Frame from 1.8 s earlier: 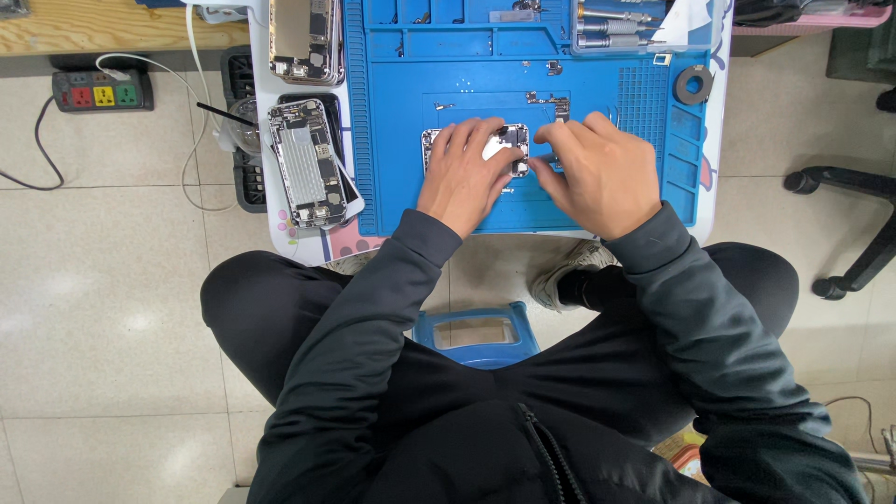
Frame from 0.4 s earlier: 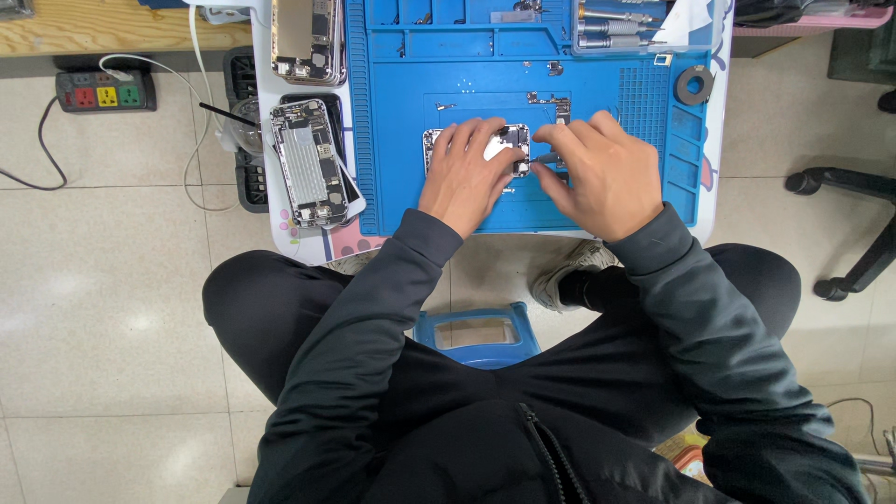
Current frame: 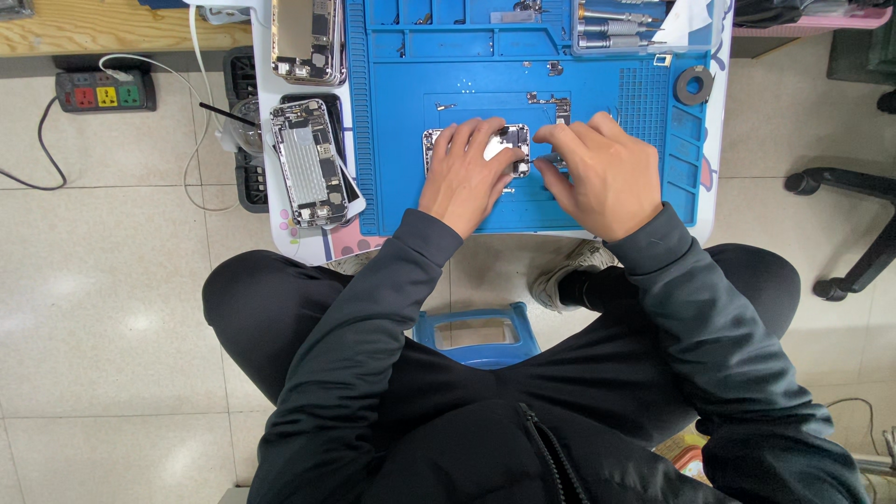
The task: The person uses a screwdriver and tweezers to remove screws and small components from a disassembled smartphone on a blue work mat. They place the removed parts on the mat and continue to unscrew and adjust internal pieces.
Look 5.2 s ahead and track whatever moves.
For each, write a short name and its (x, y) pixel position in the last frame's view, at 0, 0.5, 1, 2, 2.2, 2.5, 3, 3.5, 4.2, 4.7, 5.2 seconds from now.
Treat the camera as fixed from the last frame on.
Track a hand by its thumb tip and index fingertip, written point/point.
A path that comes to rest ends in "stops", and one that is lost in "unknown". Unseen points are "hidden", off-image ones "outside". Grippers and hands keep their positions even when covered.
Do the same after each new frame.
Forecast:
blue metal precision screwdriver: (557, 160) (557, 159) (557, 160) (562, 157) (579, 144) (597, 129) (596, 128) (597, 126) (597, 129) (630, 121) (699, 121)
left hand: (509, 173)/(516, 156) (511, 174)/(516, 157) (511, 175)/(517, 157) (510, 175)/(515, 159) (511, 172)/(516, 153) (516, 149)/(522, 137) (521, 146)/(526, 140) (521, 145)/(525, 140) (526, 149)/(526, 143) (519, 145)/(524, 143) (525, 151)/(524, 149)
right hand: (548, 162)/(541, 138) (549, 165)/(539, 144) (545, 167)/(538, 139) (549, 163)/(544, 140) (559, 151)/(564, 130) (577, 128)/(602, 106) (574, 125)/(598, 106) (575, 125)/(598, 107) (572, 128)/(594, 110) (602, 110)/(615, 110) (695, 114)/(702, 103)

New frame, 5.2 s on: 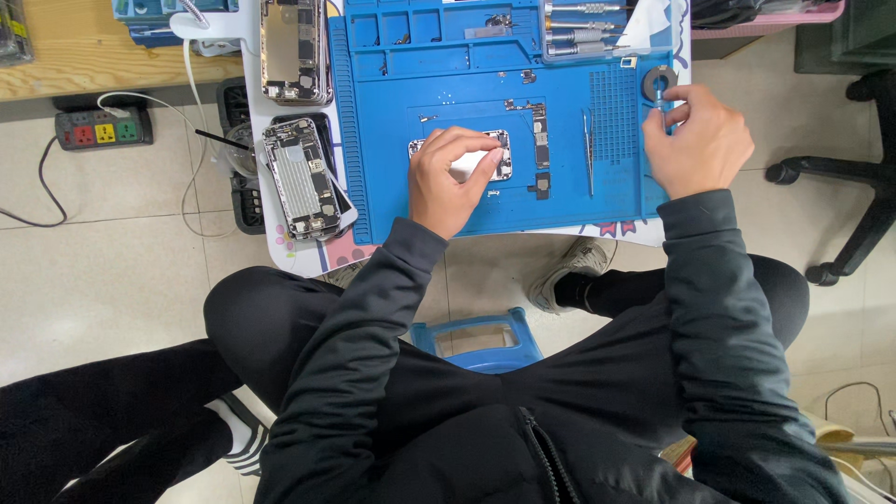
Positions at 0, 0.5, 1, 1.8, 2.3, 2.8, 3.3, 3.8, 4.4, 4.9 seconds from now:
blue metal precision screwdriver: (664, 115) (661, 127) hidden hidden hidden (654, 137) stops
metal tweezers: (589, 153) (589, 153) (589, 153) (627, 110) (619, 108) (567, 160) (562, 165) (560, 163) (483, 221) (474, 215)
left hand: (500, 151)/(499, 150) (495, 153)/(496, 151) (497, 153)/(497, 151) (496, 153)/(497, 151) (492, 159)/(494, 157) (491, 156)/(499, 152) (494, 157)/(502, 154) (494, 159)/(501, 147) (426, 173)/(421, 151) (435, 183)/(426, 148)
right hand: (660, 109)/(665, 99) (661, 125)/(667, 115) (634, 116)/(636, 114) (641, 102)/(625, 87) (591, 117)/(587, 96) (527, 156)/(524, 157) (525, 162)/(522, 163) (524, 158)/(521, 161) (462, 226)/(459, 214) (456, 216)/(451, 207)

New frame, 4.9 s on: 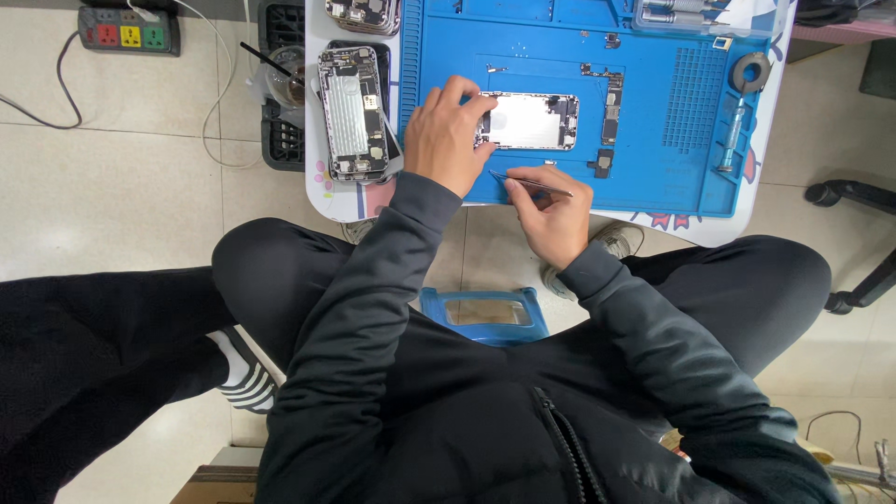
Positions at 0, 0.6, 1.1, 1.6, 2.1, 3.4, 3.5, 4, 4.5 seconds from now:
metal tweezers: (533, 185) (533, 183) (640, 135) (614, 136) (607, 136) (606, 132) (607, 133) (602, 143) (599, 143)
left hand: (490, 145)/(489, 105) (490, 146)/(493, 108) (528, 151)/(530, 132) (556, 142)/(556, 131) (555, 142)/(554, 139) (554, 143)/(554, 139) (555, 142)/(556, 138) (539, 143)/(542, 153) (541, 144)/(545, 147)
right hand: (512, 183)/(508, 173) (512, 184)/(510, 171) (607, 124)/(605, 117) (596, 127)/(593, 129) (589, 128)/(589, 132) (588, 123)/(589, 130) (590, 124)/(589, 129) (587, 141)/(585, 134) (588, 137)/(583, 139)

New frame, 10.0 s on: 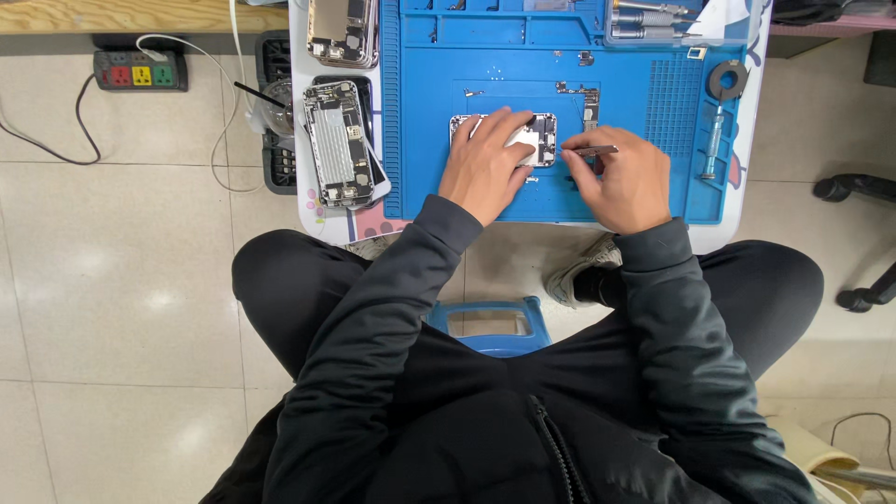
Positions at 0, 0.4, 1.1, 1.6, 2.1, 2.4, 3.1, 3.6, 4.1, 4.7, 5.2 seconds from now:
metal tweezers: (589, 150) (586, 152) (571, 131) (590, 137) (584, 145) (587, 149) (582, 153) (574, 136) stops

